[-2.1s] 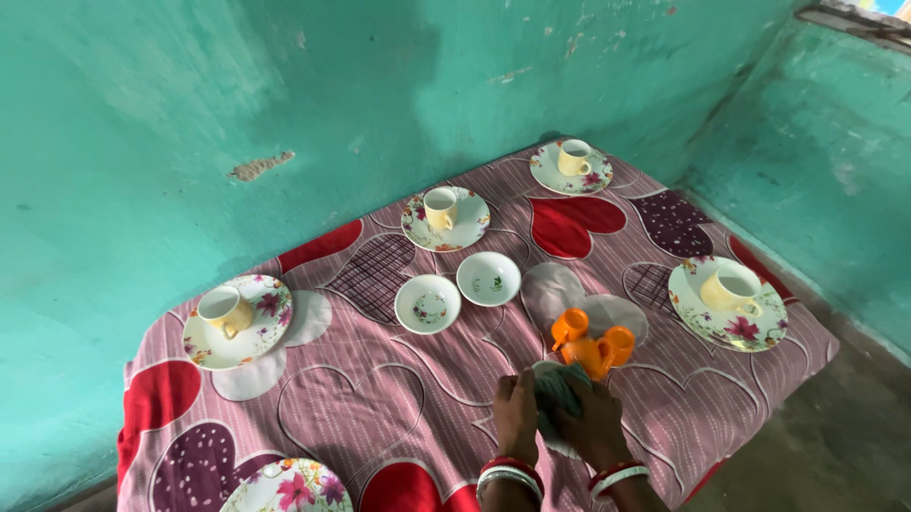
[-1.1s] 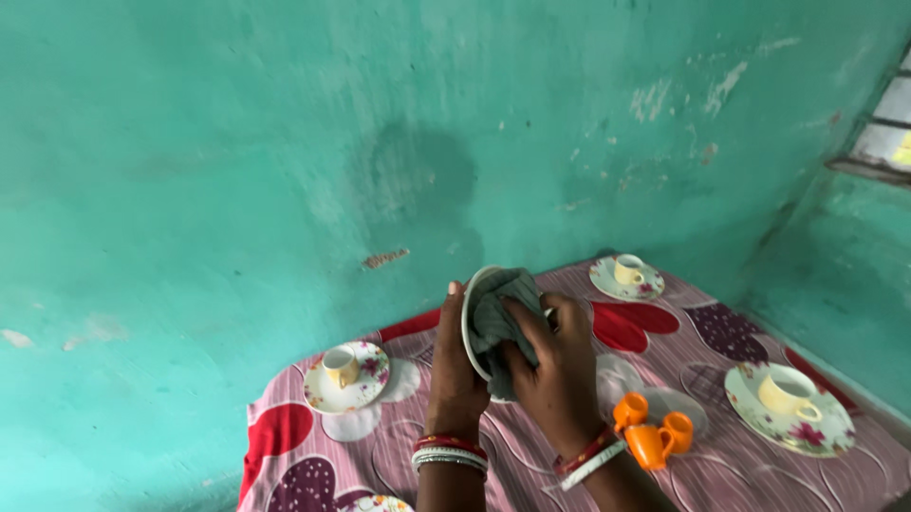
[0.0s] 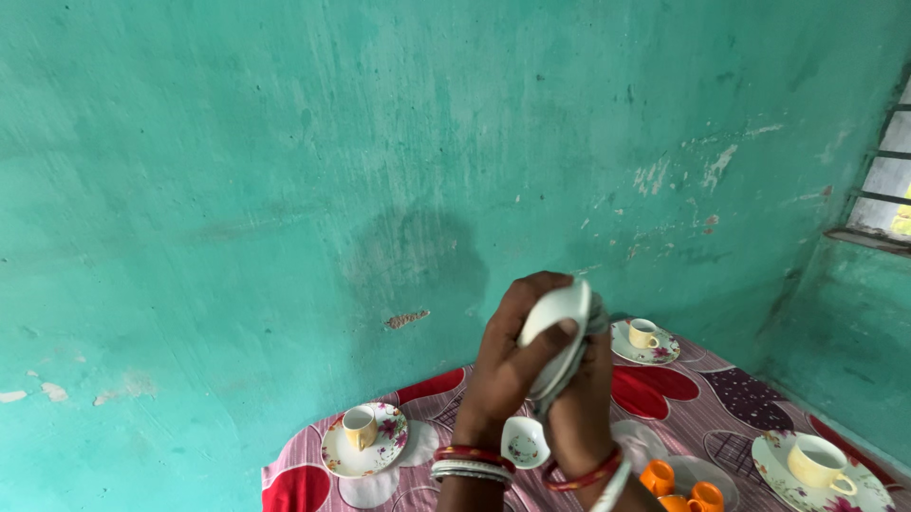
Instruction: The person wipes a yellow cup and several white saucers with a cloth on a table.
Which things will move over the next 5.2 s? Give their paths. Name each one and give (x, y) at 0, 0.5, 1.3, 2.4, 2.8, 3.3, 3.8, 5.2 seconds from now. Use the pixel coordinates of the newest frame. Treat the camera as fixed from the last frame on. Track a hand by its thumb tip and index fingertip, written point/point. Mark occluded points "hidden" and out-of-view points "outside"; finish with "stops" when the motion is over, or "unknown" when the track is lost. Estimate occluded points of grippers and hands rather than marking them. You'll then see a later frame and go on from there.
small white bowl: (557, 334) (517, 316) (539, 319) (508, 322) (518, 339) (541, 332) (521, 350) (479, 353)
grey-green cloth: (581, 348) (513, 328) (576, 339) (552, 293) (532, 301) (583, 348) (554, 322) (481, 337)
left hand: (568, 323)/(566, 282) (476, 260)/(527, 272) (493, 289)/(513, 265) (458, 306)/(492, 288) (472, 290)/(541, 310) (481, 307)/(496, 354) (453, 298)/(487, 352) (426, 299)/(483, 284)
right hand: (548, 337)/(563, 302) (523, 359)/(506, 318) (559, 327)/(544, 320) (538, 304)/(547, 263) (521, 317)/(529, 273) (599, 291)/(574, 291) (544, 292)/(548, 315) (494, 381)/(477, 349)

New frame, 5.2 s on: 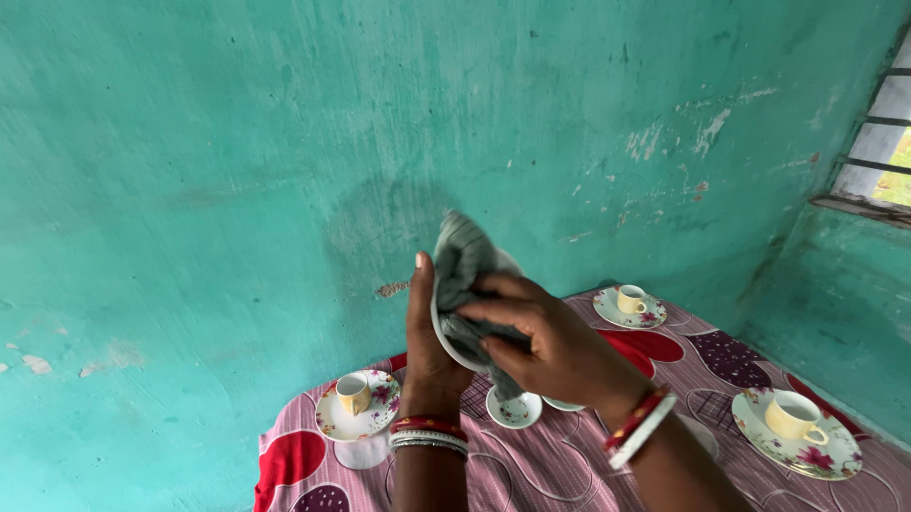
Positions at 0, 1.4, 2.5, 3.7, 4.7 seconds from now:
small white bowl: (470, 313) (483, 313) (487, 285) (474, 282) (637, 240)
grey-green cloth: (471, 296) (494, 321) (526, 311) (512, 274) (707, 226)
left hand: (414, 258)/(473, 243) (450, 274)/(494, 255) (445, 262)/(475, 248) (418, 265)/(458, 239) (630, 216)/(585, 224)
right hand: (485, 339)/(467, 308) (494, 321)/(501, 280) (514, 307)/(512, 259) (519, 318)/(516, 249) (704, 225)/(708, 202)

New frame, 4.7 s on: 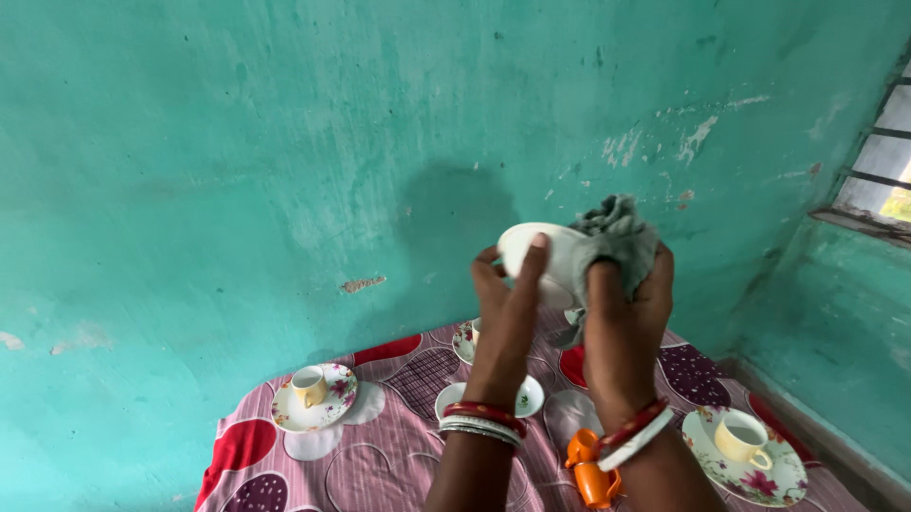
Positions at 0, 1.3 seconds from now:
small white bowl: (545, 265) (644, 290)
grey-green cloth: (609, 256) (630, 286)
left hand: (534, 241)/(508, 243) (581, 243)/(643, 236)
right hand: (602, 255)/(615, 230) (657, 349)/(635, 274)

